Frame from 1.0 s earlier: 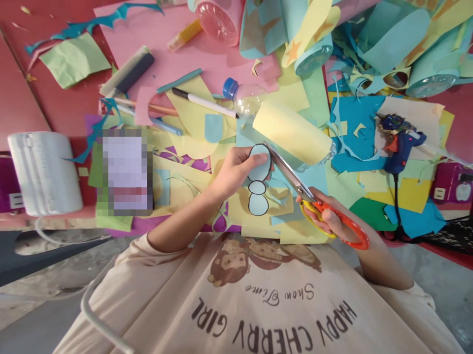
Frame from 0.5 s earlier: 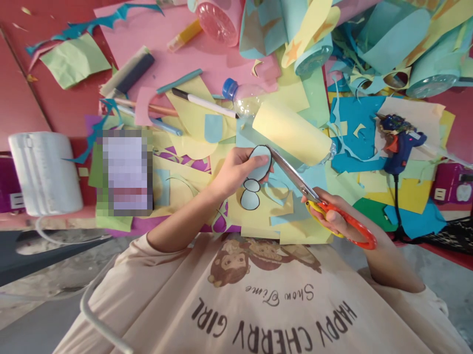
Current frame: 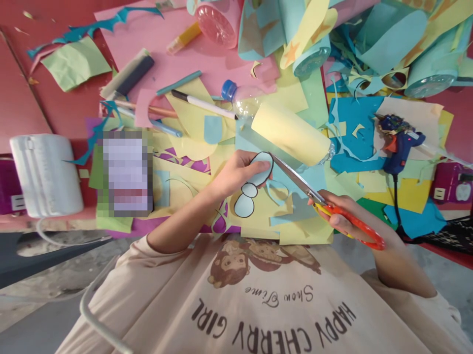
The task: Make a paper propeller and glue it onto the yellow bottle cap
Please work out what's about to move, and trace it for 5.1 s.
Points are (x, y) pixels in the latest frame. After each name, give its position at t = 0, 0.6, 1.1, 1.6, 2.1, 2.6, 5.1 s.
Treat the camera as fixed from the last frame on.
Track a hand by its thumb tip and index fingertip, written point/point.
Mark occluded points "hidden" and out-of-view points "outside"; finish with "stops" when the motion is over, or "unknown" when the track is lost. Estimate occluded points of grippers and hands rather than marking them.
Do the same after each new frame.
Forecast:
scissors with red and yellow handles: (319, 201) (349, 140) (350, 134) stops
light blue paper propeller: (251, 186) (258, 177) (258, 168) (260, 141) (266, 163) (279, 146) (269, 146)
plastic bottle wrapped in yellow paper: (280, 127) (280, 127) (280, 127) (305, 68) (284, 88) (284, 103) (284, 103)
dark blue hot glue gun: (399, 144) (399, 144) (399, 144) (399, 144) (399, 144) (399, 144) (438, 157)
left hand: (271, 164)/(267, 177) (264, 150)/(267, 167) (255, 138)/(262, 153) (234, 146)/(254, 126) (263, 172)/(285, 151) (277, 191)/(297, 170) (265, 161)/(273, 132)
right hand: (325, 215)/(313, 210) (339, 151)/(347, 138) (309, 141)/(313, 112) (312, 121)/(328, 78) (311, 122)/(328, 92) (289, 139)/(278, 135) (409, 161)/(409, 170)

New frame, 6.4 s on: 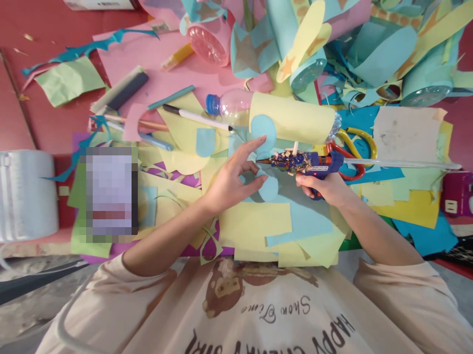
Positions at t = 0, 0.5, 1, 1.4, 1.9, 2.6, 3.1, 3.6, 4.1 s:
dark blue hot glue gun: (309, 164) (311, 164) (314, 161) (315, 160) (318, 156) (316, 160) (312, 164) (310, 167) (340, 154)
left hand: (263, 177)/(267, 137) (262, 176)/(265, 135) (261, 173)/(261, 132) (259, 172)/(258, 130) (258, 171)/(256, 128) (260, 176)/(267, 139) (259, 175)/(264, 136) (258, 172)/(259, 131) (257, 172)/(257, 130)
right hand: (293, 178)/(299, 183) (295, 176)/(302, 183) (296, 175)/(301, 178) (299, 174)/(302, 176) (302, 170)/(306, 176) (299, 173)/(310, 184) (297, 177)/(303, 181) (296, 179)/(305, 185) (316, 167)/(317, 170)

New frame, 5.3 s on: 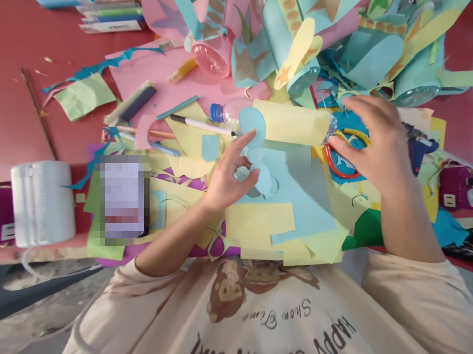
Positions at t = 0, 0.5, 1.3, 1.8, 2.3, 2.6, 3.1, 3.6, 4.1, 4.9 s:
light blue paper propeller: (256, 154) (252, 154) (264, 162) (265, 164) (264, 161) (262, 158) (267, 150) (271, 148) (265, 149) (256, 150)
plastic bottle wrapped in yellow paper: (278, 121) (327, 112) (329, 178) (325, 178) (321, 177) (322, 176) (323, 178) (322, 182) (312, 187) (304, 194)
left hand: (255, 170)/(256, 131) (253, 168)/(253, 128) (257, 180)/(269, 142) (257, 181)/(269, 144) (257, 179)/(272, 145) (261, 179)/(265, 138) (253, 169)/(271, 151) (265, 179)/(273, 150) (265, 171)/(265, 152) (263, 164)/(259, 154)
right hand: (331, 138)/(338, 105) (340, 145)/(360, 101) (354, 193)/(364, 166) (351, 192)/(358, 166) (347, 192)/(352, 167) (345, 194)/(351, 168) (339, 199)/(349, 174) (338, 205)/(345, 181) (330, 211)/(332, 189) (321, 215)/(318, 200)

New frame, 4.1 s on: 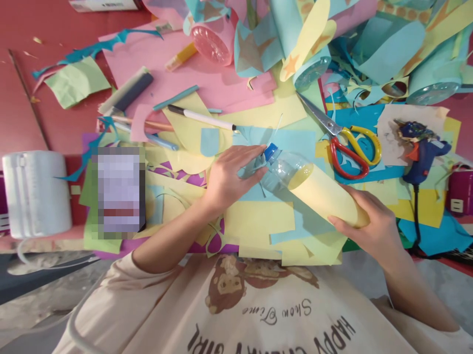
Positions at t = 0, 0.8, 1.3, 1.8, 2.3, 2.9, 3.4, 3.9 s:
plastic bottle wrapped in yellow paper: (316, 188) (307, 195) (316, 187) stops
left hand: (267, 169)/(268, 149) (265, 161)/(262, 151) (222, 171)/(261, 133) (236, 178)/(271, 140) (244, 179)/(272, 138) (253, 190)/(272, 138) (242, 180)/(262, 126) (248, 190)/(273, 141)
right hand: (332, 213)/(336, 190) (323, 217)/(321, 201) (329, 210)/(341, 185) (326, 206)/(345, 184) (325, 206)/(345, 185) (325, 207)/(346, 186) (326, 206)/(344, 186) (324, 205)/(341, 184)

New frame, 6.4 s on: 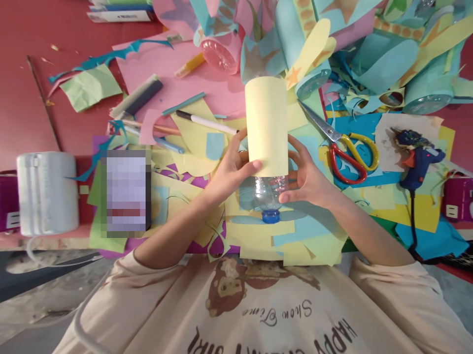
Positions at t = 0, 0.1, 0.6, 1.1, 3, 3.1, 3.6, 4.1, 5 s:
light blue paper propeller: (271, 221) (272, 224) (275, 205) (272, 204) (246, 131) stops
plastic bottle wrapped in yellow paper: (268, 143) (269, 143) (275, 131) (268, 131) (251, 62) stops
small rounded light blue paper piece: (215, 147) (215, 147) (215, 147) (215, 147) hidden (275, 168) (283, 164) stops
left hand: (262, 161)/(257, 129) (260, 159)/(259, 132) (256, 159)/(252, 121) (269, 169)/(267, 129) unknown
right hand: (279, 201)/(284, 131) (280, 202)/(283, 132) (276, 184)/(290, 126) (270, 182)/(278, 125) (287, 173)/(285, 169) (284, 176)/(286, 168) (284, 172)/(295, 154) (285, 171)/(291, 153) (288, 171)/(287, 159)

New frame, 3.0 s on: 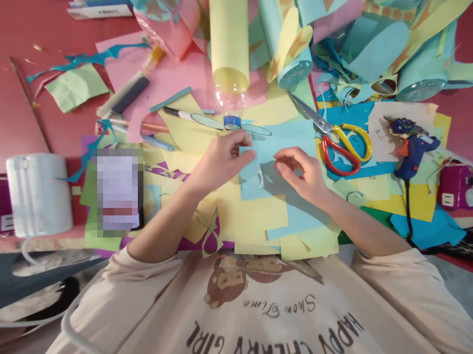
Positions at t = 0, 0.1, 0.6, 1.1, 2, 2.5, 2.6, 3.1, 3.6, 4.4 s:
small rounded light blue paper piece: hidden (263, 162) (271, 158) (272, 162) (270, 161) (267, 168) (265, 169) (263, 167) (269, 173) (271, 169)
right hand: (276, 166)/(274, 163) (273, 169)/(275, 162) (273, 165)/(285, 147) (274, 165)/(281, 147) (278, 164)/(276, 153) (267, 178)/(281, 184) (266, 179)/(280, 185) (266, 179)/(279, 186) (270, 168)/(283, 176) (271, 174)/(286, 180)

